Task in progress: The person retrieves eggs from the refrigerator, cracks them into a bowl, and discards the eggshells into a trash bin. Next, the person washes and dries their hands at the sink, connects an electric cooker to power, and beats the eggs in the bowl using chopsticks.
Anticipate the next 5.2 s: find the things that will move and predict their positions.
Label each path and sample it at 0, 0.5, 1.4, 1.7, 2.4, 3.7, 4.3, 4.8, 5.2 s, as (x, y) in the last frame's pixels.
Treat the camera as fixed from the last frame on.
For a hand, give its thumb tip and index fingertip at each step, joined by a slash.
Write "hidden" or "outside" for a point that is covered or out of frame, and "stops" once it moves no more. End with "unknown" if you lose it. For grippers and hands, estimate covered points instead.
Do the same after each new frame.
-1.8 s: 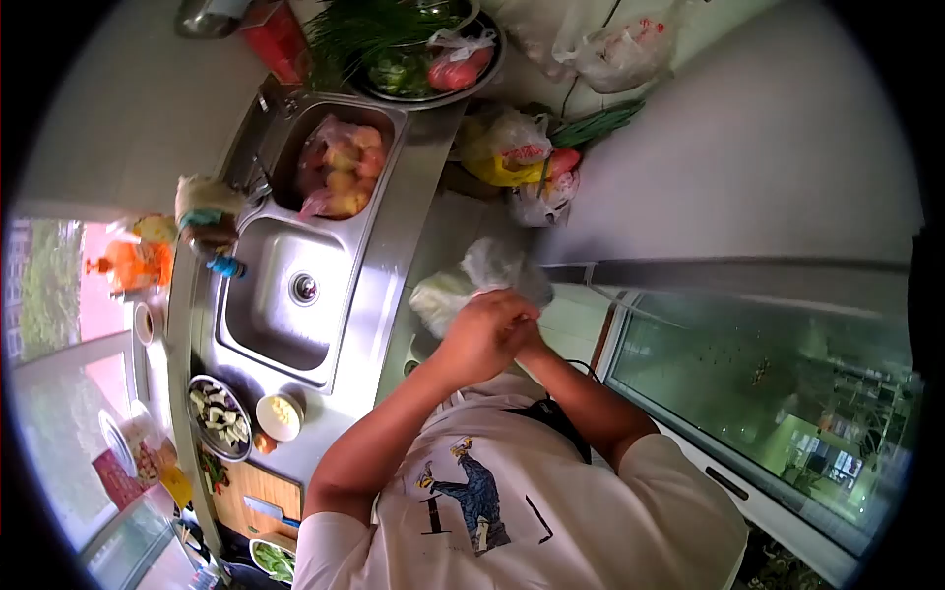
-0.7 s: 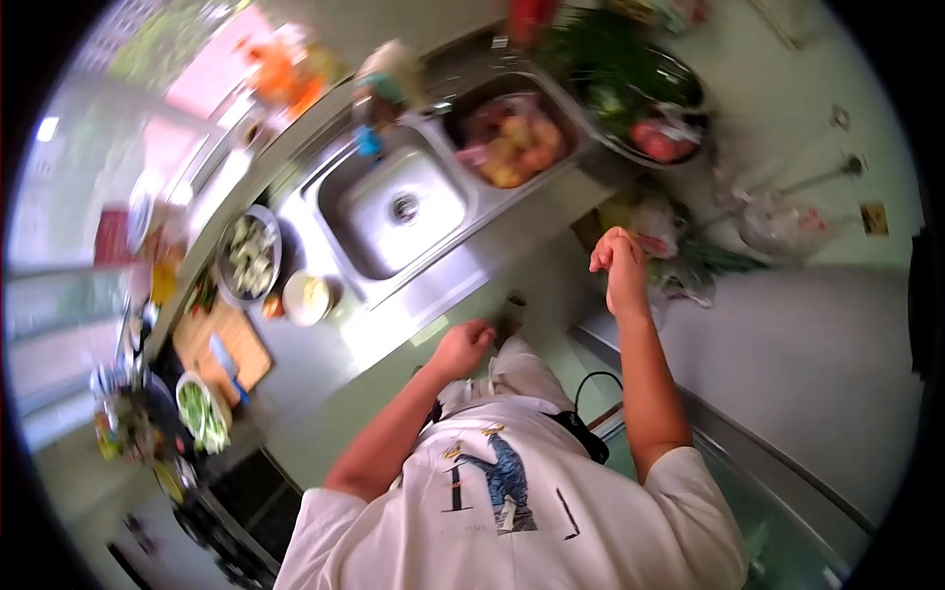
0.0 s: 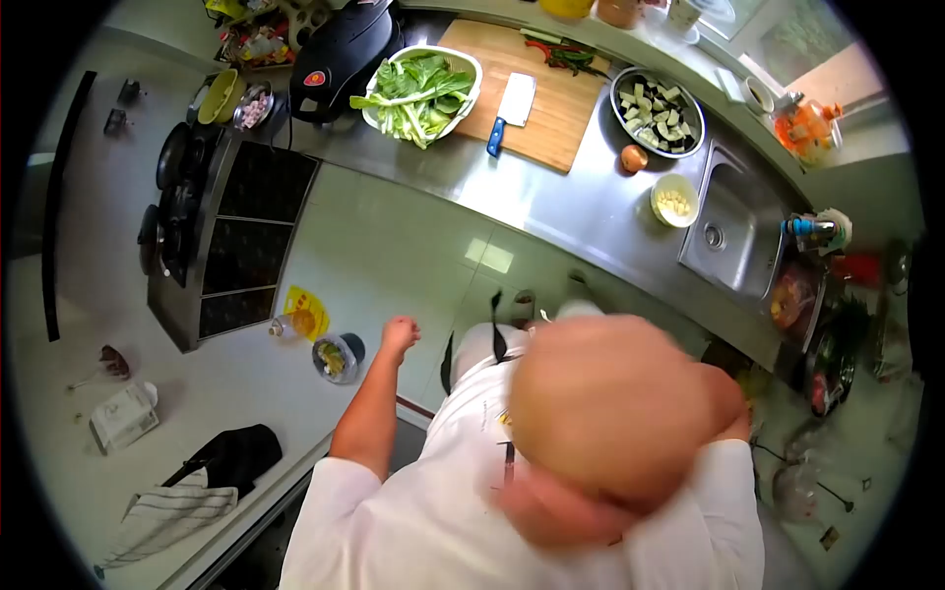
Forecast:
black electric cooker: (343, 59) (343, 59) (340, 57) (334, 61) (332, 66) (323, 63) stops
white basket of leafy greens: (421, 94) (421, 94) (422, 95) (439, 80) (440, 50) (440, 41) stops
left hand: (412, 318)/(417, 323) (396, 191)/(395, 192) (317, 112)/(329, 121) (313, 119)/(321, 121) (313, 125)/(321, 128) (298, 118)/(319, 134) (375, 203)/(372, 212) (568, 249)/(561, 247) (664, 243)/(670, 232)
right hand: (488, 491)/(560, 456) (493, 183)/(499, 194) (458, 125)/(460, 134) (470, 117)/(471, 128) (472, 75)/(472, 85) (463, 160)/(461, 163) (546, 290)/(540, 307) (651, 506)/(647, 501) (624, 466)/(618, 467)

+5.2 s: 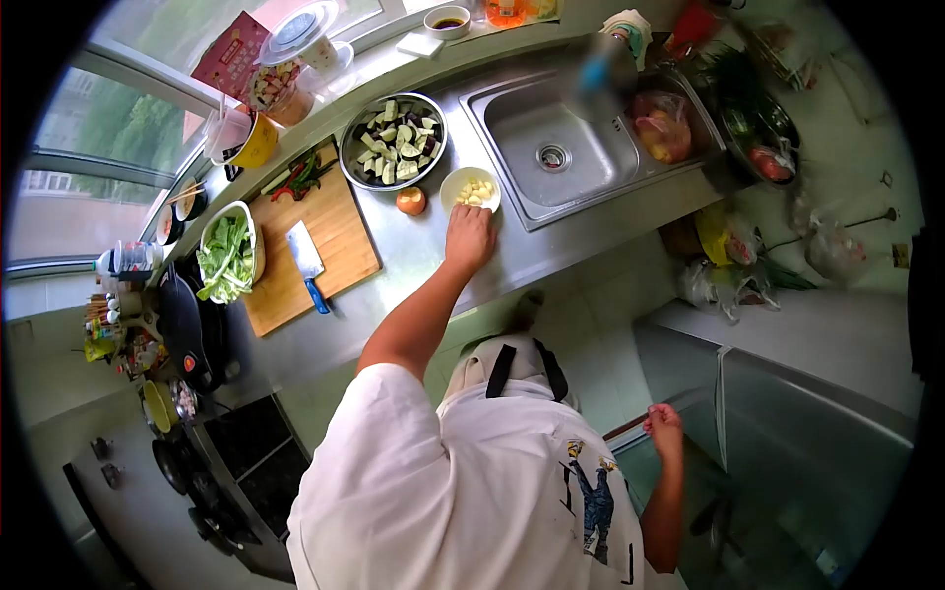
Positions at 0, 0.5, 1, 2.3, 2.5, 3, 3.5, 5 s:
peach: (412, 201) (412, 201) (405, 201) (383, 49) stops
small white bowl: (471, 192) (471, 192) (471, 192) (471, 192) (471, 192) (476, 203) (441, 213) (422, 219)
left hand: (494, 229)/(489, 217) (431, 218)/(406, 216) (422, 202)/(399, 200) (390, 177)/(401, 192) (385, 186)/(400, 192) (435, 215)/(432, 216) (456, 217)/(455, 212) (446, 253)/(429, 251)
right hand: (652, 406)/(649, 411) (665, 374)/(664, 376) (637, 320)/(637, 326) (603, 298)/(605, 304) (569, 268)/(572, 274) (496, 211)/(507, 212) (468, 205)/(471, 204) (454, 211)/(449, 213)

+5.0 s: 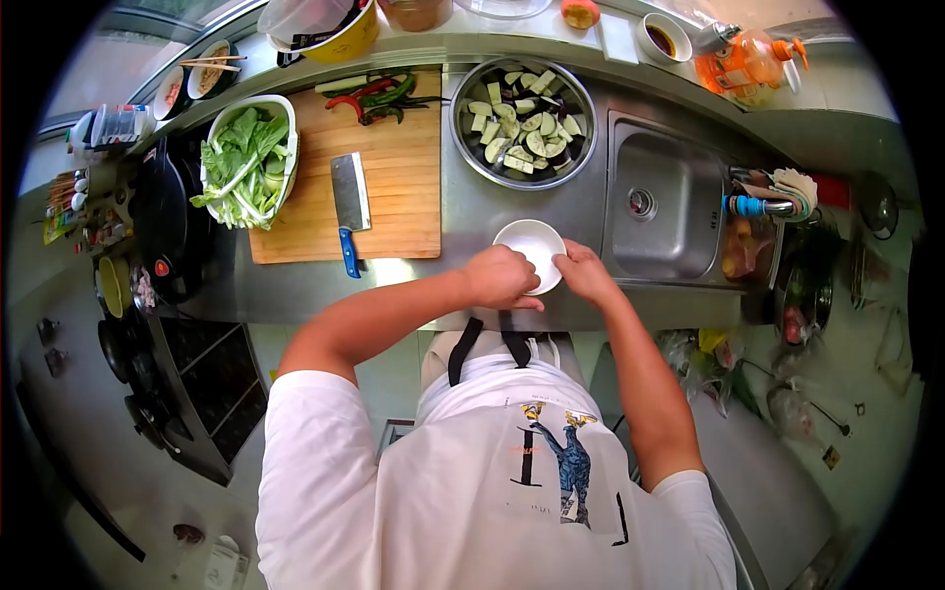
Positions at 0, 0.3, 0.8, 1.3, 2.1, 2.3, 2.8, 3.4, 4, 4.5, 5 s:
small white bowl: (529, 255) (527, 257) (526, 256) (532, 245) (538, 244) (541, 255) (669, 237) (544, 241) (537, 233) stops
grey refrigerator door: (694, 520) (694, 520) (694, 520) (694, 520) (694, 520) (694, 520) (694, 520) (694, 520) (694, 520) (693, 549) (692, 550)
left hand: (538, 308)/(517, 288) (535, 313)/(514, 292) (544, 278)/(522, 276) (412, 128)/(402, 140) (532, 247)/(533, 242) (534, 257)/(535, 254) (505, 243)/(506, 231) (404, 178)/(398, 166) (632, 292)/(667, 272) (656, 406)/(667, 395) (661, 410)/(669, 396)
right hand: (558, 256)/(547, 246) (555, 260)/(544, 252) (550, 258)/(540, 250) (555, 253)/(548, 241) (560, 253)/(555, 240) (564, 263)/(558, 251) (693, 245)/(697, 244) (564, 243)/(563, 232) (693, 399)/(694, 392) outside outside

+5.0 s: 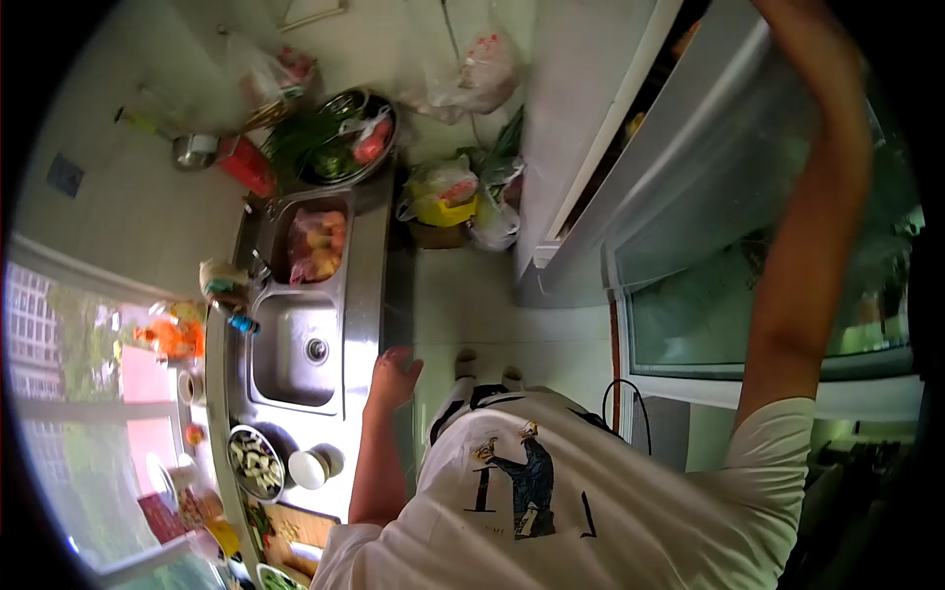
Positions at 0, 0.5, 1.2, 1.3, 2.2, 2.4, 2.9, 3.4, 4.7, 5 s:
grey refrigerator door: (701, 170) (805, 285) (807, 332) (810, 316) (796, 295) stops
clear plastic refrigerator drawer: hidden (622, 206) (622, 206) (622, 206) (622, 206) (618, 196) (622, 215) (620, 227) stops
left hand: (419, 364)/(409, 351) (446, 310)/(442, 296) (448, 309)/(444, 298) (445, 311)/(440, 300) (477, 351)/(462, 344) (471, 358)/(456, 353) (470, 359)/(457, 354) (478, 340)/(467, 332) (484, 331)/(473, 323) (516, 306)/(507, 295)

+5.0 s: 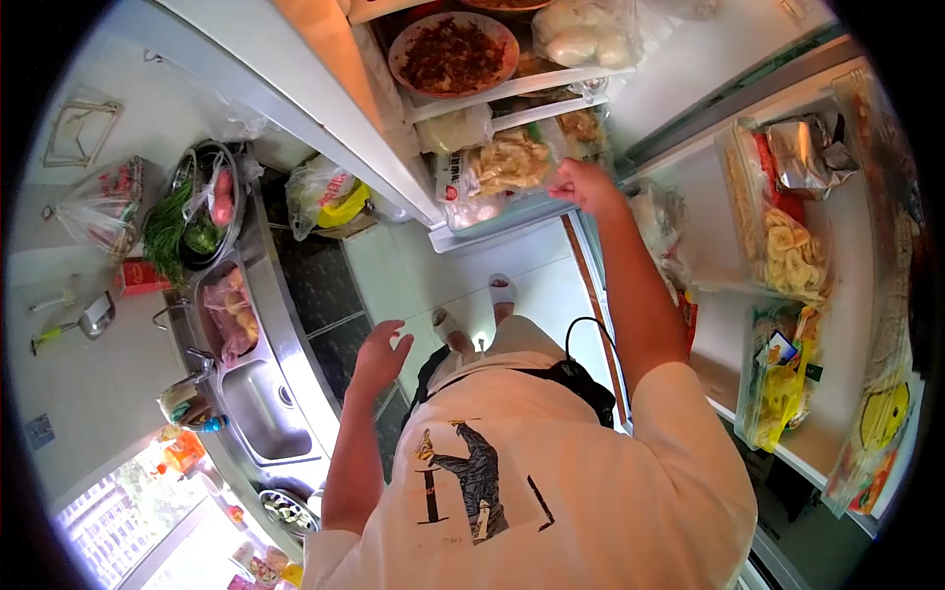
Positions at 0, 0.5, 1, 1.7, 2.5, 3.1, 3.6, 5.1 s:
clear bag of pale yellow food: (511, 162) (525, 217) (465, 288) (421, 315) (419, 316) (418, 323) (417, 329) (410, 349)
left hand: (409, 339)/(400, 325) (490, 263)/(486, 221) (430, 326)/(432, 288) (412, 352)/(401, 325) (414, 346)/(400, 329) unknown
right hand: (558, 166)/(556, 172) (581, 227)/(570, 230) (532, 160)/(530, 171) (485, 157)/(498, 145) (522, 146)/(529, 152) (513, 148)/(515, 150) (494, 151)/(506, 147) (523, 154)/(504, 160)

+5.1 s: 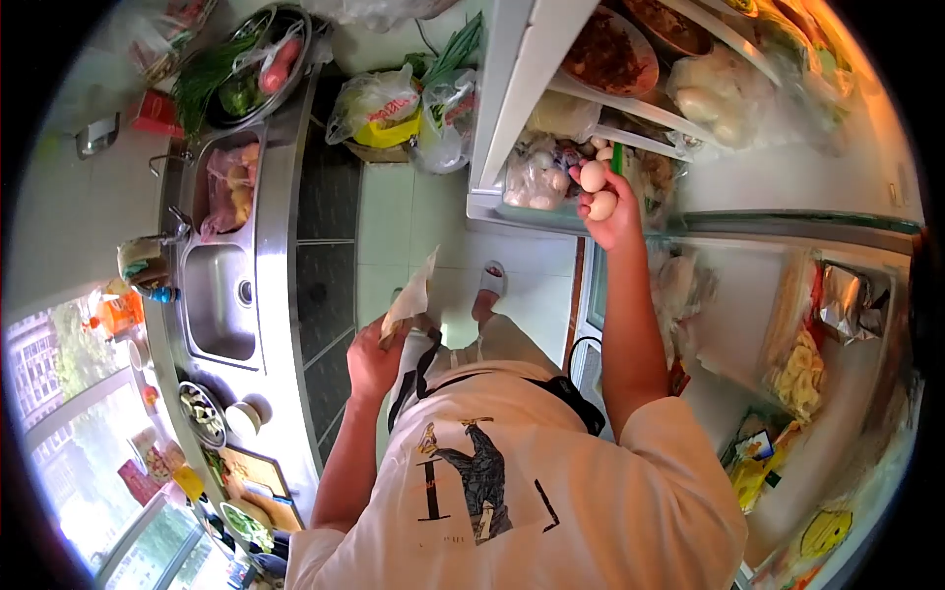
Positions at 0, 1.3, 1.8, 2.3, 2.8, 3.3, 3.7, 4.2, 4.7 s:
clear bag of pale yellow food: (409, 299) (308, 466) (302, 454) (292, 410) (264, 400) (286, 397) (284, 393) stops
light brown egg: (592, 177) (217, 386) stops
light brown egg: (602, 205) hidden (239, 380) stops
left hand: (403, 333)/(394, 317) (317, 483)/(311, 475) (310, 471)/(304, 462) (299, 432)/(294, 423) (270, 422)/(264, 417) (280, 413)/(273, 412) stops
right hand: (610, 169)/(589, 164) (222, 387)/(211, 383) (211, 374)/(205, 360) (386, 281)/(392, 279) (476, 275)/(478, 275) (615, 205)/(618, 200) (600, 162)/(601, 161) (601, 171)/(605, 148) (603, 176)/(610, 153)

